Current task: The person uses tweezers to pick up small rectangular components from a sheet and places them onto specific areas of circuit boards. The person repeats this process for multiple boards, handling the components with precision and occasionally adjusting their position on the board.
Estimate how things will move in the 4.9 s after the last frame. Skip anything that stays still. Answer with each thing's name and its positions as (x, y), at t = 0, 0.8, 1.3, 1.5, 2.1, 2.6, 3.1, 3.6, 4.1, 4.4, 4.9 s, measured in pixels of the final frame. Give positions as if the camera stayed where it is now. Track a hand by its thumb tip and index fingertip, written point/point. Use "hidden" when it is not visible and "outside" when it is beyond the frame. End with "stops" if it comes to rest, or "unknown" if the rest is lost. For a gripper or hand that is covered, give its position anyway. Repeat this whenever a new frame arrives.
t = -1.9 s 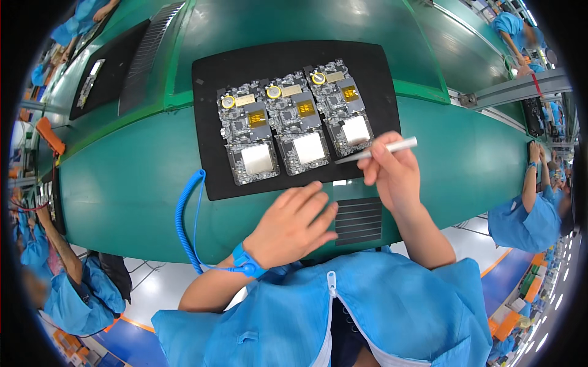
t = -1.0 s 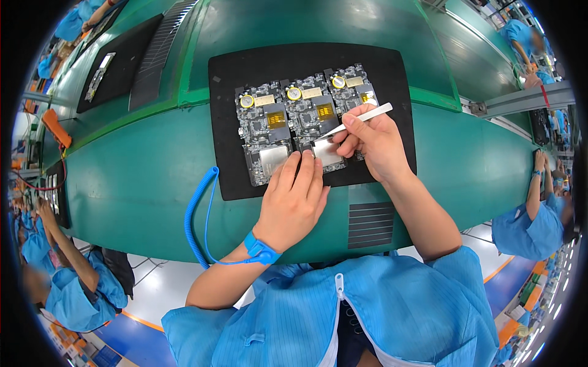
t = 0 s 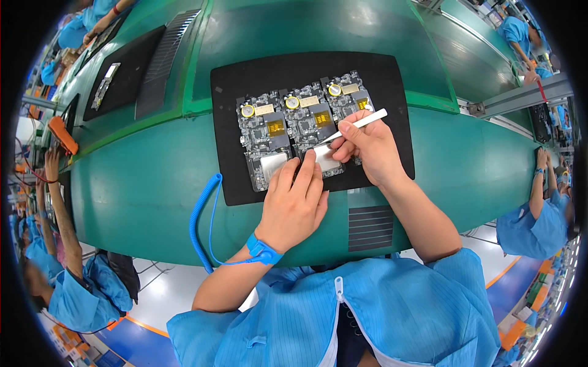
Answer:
metal tweezers: (352, 128) (353, 127) (354, 129) (358, 144) (347, 153) (326, 170) (339, 174) (425, 207) (423, 208) (423, 207) (427, 190)
small black rectangular pad: hidden hidden hidden hidden hidden hidden hidden hidden hidden (390, 207) (391, 189)
left hand: (320, 194)/(318, 167) (321, 194)/(318, 167) (323, 194)/(320, 167) (325, 190)/(321, 165) (324, 196)/(320, 167) (322, 195)/(319, 172) (322, 197)/(321, 174) (370, 245)/(386, 218) unknown
right hand: (344, 121)/(344, 124) (344, 122)/(342, 124) (342, 125)/(341, 126) (345, 142)/(346, 142) (331, 153)/(335, 150) (328, 178)/(325, 173) (331, 174)/(332, 171) (425, 202)/(422, 204) (421, 202)/(418, 204) (421, 201)/(419, 203) (432, 184)/(430, 178)

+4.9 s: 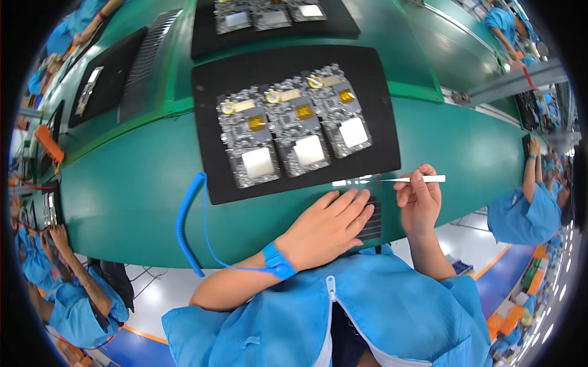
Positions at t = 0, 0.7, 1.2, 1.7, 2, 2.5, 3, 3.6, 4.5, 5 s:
metal tweezers: (414, 180) (296, 136) (294, 136) (294, 135) (293, 141) (290, 157) (285, 161) (421, 149) (422, 171) (422, 184)
black tray with three circuit boards: (296, 122) (296, 122) (296, 122) (296, 122) (296, 122) (296, 122) (296, 122) (299, 118) (461, 165) (480, 165)
black tray with three circuit boards: (273, 15) (273, 15) (273, 15) (273, 15) (273, 15) (273, 15) (273, 15) (273, 15) (268, 13) (302, 80)
small black rectangular pad: (378, 180) (253, 154) (252, 155) (251, 153) hidden hidden hidden hidden hidden hidden
left hand: (355, 240)/(367, 207) (279, 195)/(267, 170) unknown
right hand: (419, 173)/(417, 168) (285, 131)/(290, 131) (283, 131)/(290, 132) (282, 131)/(288, 133) (279, 141)/(286, 141) (274, 157)/(282, 149) (269, 162)/(276, 154) (419, 119)/(410, 124) (502, 185)/(503, 188) (436, 169)/(416, 184)

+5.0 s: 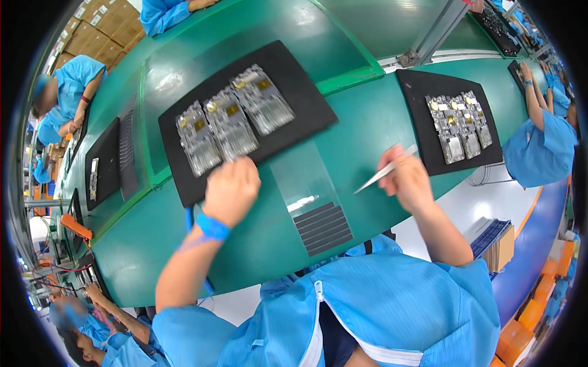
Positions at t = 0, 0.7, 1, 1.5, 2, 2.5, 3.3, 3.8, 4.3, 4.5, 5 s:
metal tweezers: (386, 170) (373, 188) (372, 188) (351, 126) (332, 114) (331, 113) (335, 129) (332, 133) (370, 171) (372, 187) (369, 186)
black tray with three circuit boards: (243, 119) (270, 148) stops
small black rectangular pad: hidden (337, 203) (337, 203) (314, 148) (301, 141) (301, 140) hidden hidden hidden hidden hidden
left hand: (247, 174)/(246, 165) (329, 231)/(333, 208) (329, 231)/(332, 209) (323, 198)/(321, 177) (312, 172)/(307, 150) (312, 172)/(307, 150) (311, 173)/(310, 151) (313, 176)/(310, 152) (323, 231)/(328, 219) stops
right hand: (395, 149)/(381, 172) (365, 183)/(370, 186) (364, 183)/(370, 185) (349, 114)/(348, 113) (327, 104)/(327, 104) (325, 104)/(326, 103) (324, 126)/(330, 118) (321, 134)/(326, 128) (365, 164)/(368, 158) (365, 183)/(368, 177) (361, 181)/(366, 177)

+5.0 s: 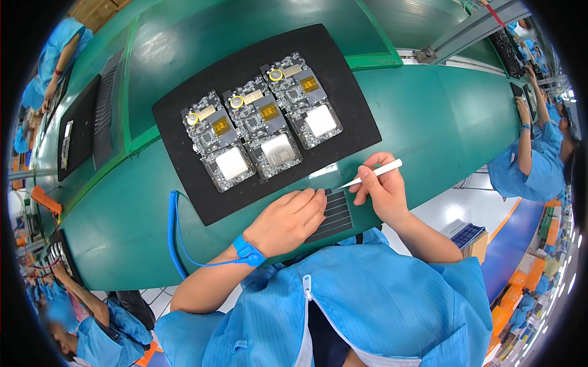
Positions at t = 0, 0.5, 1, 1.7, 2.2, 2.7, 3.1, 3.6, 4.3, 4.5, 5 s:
metal tweezers: (369, 175) (364, 148) (309, 117) (307, 118) (307, 119) (313, 128) (302, 139) (364, 166) (368, 177) (366, 178) (263, 130)
small black rectangular pad: (329, 191) (317, 165) (265, 144) (263, 146) (265, 145) hidden hidden hidden hidden hidden hidden
small black rectangular pad: hidden hidden hidden hidden hidden hidden hidden (324, 192) (324, 192) (327, 193) (225, 158)
left hand: (318, 218)/(325, 203) (312, 219)/(318, 205) (273, 179)/(269, 165) (273, 178)/(270, 165) (272, 178)/(269, 165) (281, 175)/(278, 161) (275, 181)/(272, 163) (311, 225)/(316, 209) unknown
right hand: (363, 169)/(366, 165) (364, 134)/(364, 130) (301, 107)/(302, 104) (299, 109)/(301, 105) (297, 111)/(301, 107) (301, 122)/(307, 112) (288, 139)/(294, 130) (359, 156)/(363, 147) (365, 170)/(367, 164) (362, 171)/(365, 165) (254, 121)/(259, 117)

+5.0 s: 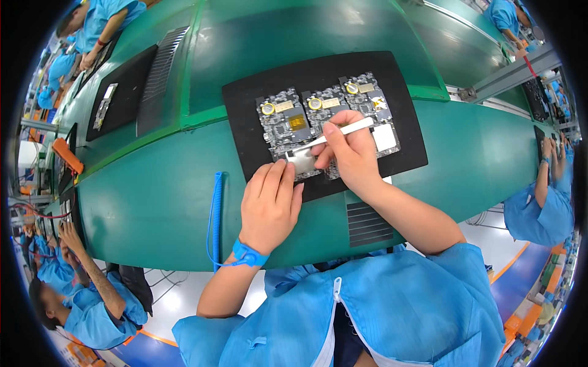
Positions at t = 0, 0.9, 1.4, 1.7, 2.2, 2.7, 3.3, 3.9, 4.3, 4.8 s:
metal tweezers: (334, 135) (329, 134) (329, 138) (337, 155) (323, 155) (432, 136) (454, 150) (439, 177) (425, 199) (401, 201)
black tray with three circuit boards: (326, 125) (326, 125) (326, 125) (326, 125) (326, 125) (326, 125) (360, 137) (474, 154) (486, 157) (486, 157)
left hand: (296, 187)/(292, 167) (298, 186)/(293, 164) (299, 186)/(296, 165) (308, 186)/(301, 162) (304, 194)/(297, 168) (261, 189)/(247, 167) (270, 147)/(274, 150) (449, 181)/(455, 164) (349, 246)/(363, 222) (361, 243)/(365, 217)
right hand: (329, 125)/(331, 123) (320, 126)/(323, 123) (318, 133)/(323, 127) (318, 148)/(322, 143) (309, 155)/(314, 147) (435, 122)/(426, 113) (441, 151)/(442, 149) (521, 155)/(513, 156) (447, 182)/(426, 190) (398, 195)/(399, 198)

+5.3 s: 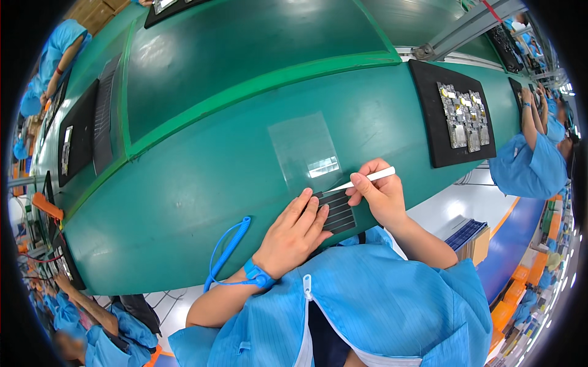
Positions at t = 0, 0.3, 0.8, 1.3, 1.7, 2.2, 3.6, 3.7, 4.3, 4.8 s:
metal tweezers: (360, 181) (362, 180) (373, 164) (378, 160) (383, 147) (400, 145) (369, 116) stops
black tray with three circuit boards: (172, 8) (172, 8) (209, 19) (217, 28) (219, 80) (264, 118) (268, 126) stops
circuit board with silver shield: hidden (191, 11) (195, 33) (204, 44) (221, 106) (257, 157) (256, 142) stops
small black rectangular pad: (319, 195) (321, 196) (334, 172) (339, 167) (347, 155) (365, 148) (329, 140) stops
left hand: (325, 234)/(326, 209) (324, 234)/(325, 208) (184, 84)/(183, 76) (192, 88)/(189, 85) (223, 174)/(224, 155) (238, 205)/(251, 196) (331, 178)/(335, 153) stops
right hand: (355, 176)/(359, 176) (363, 170)/(364, 166) (383, 153)/(381, 150) (387, 149)/(385, 147) (392, 135)/(389, 134) (409, 136)/(407, 132) (369, 105)/(367, 104) stops

